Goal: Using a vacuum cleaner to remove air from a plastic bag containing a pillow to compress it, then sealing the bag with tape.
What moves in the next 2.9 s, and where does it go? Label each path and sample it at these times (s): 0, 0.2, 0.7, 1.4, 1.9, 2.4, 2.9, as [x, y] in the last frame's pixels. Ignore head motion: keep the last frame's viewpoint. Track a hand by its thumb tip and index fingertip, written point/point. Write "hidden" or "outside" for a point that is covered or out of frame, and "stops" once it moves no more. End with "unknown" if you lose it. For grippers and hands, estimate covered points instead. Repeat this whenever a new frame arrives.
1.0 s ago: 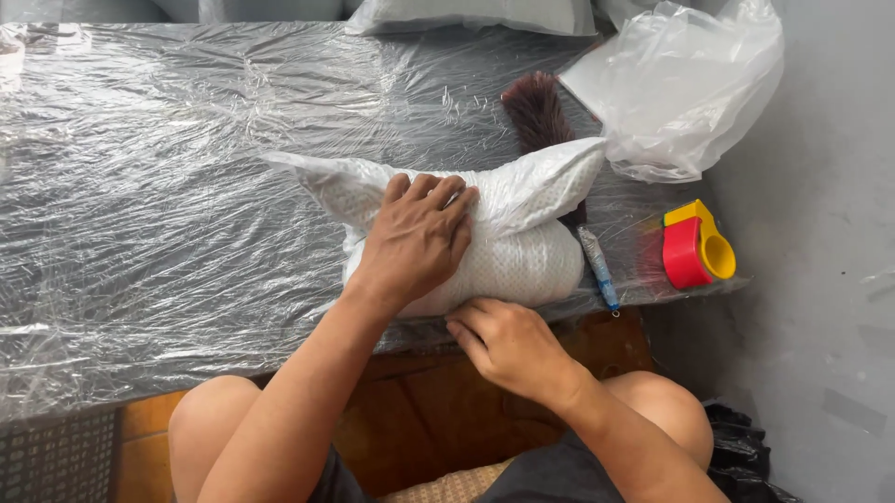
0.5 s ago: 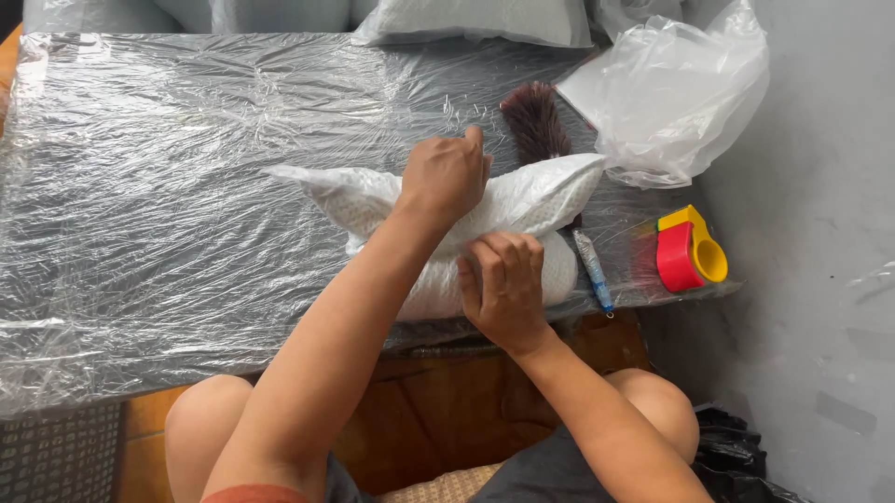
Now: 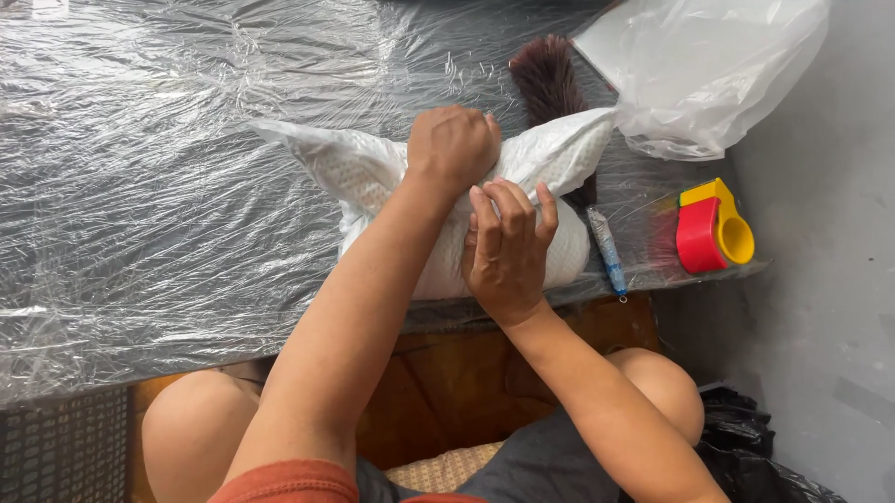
white rolled pillow in plastic bag: [461, 224] [464, 223] [464, 213] [442, 215] [433, 225] [429, 217] [388, 194]
left hand: [490, 120]/[474, 138] [486, 116]/[470, 141] [494, 104]/[474, 134] [427, 110]/[391, 145] [426, 170]/[389, 177] [382, 168]/[369, 184] [319, 181]/[315, 185]
right hand: [476, 218]/[476, 190] [473, 234]/[481, 199] [470, 267]/[485, 226] [501, 235]/[526, 187] [473, 187]/[517, 182] [500, 203]/[509, 184] [662, 294]/[642, 277]

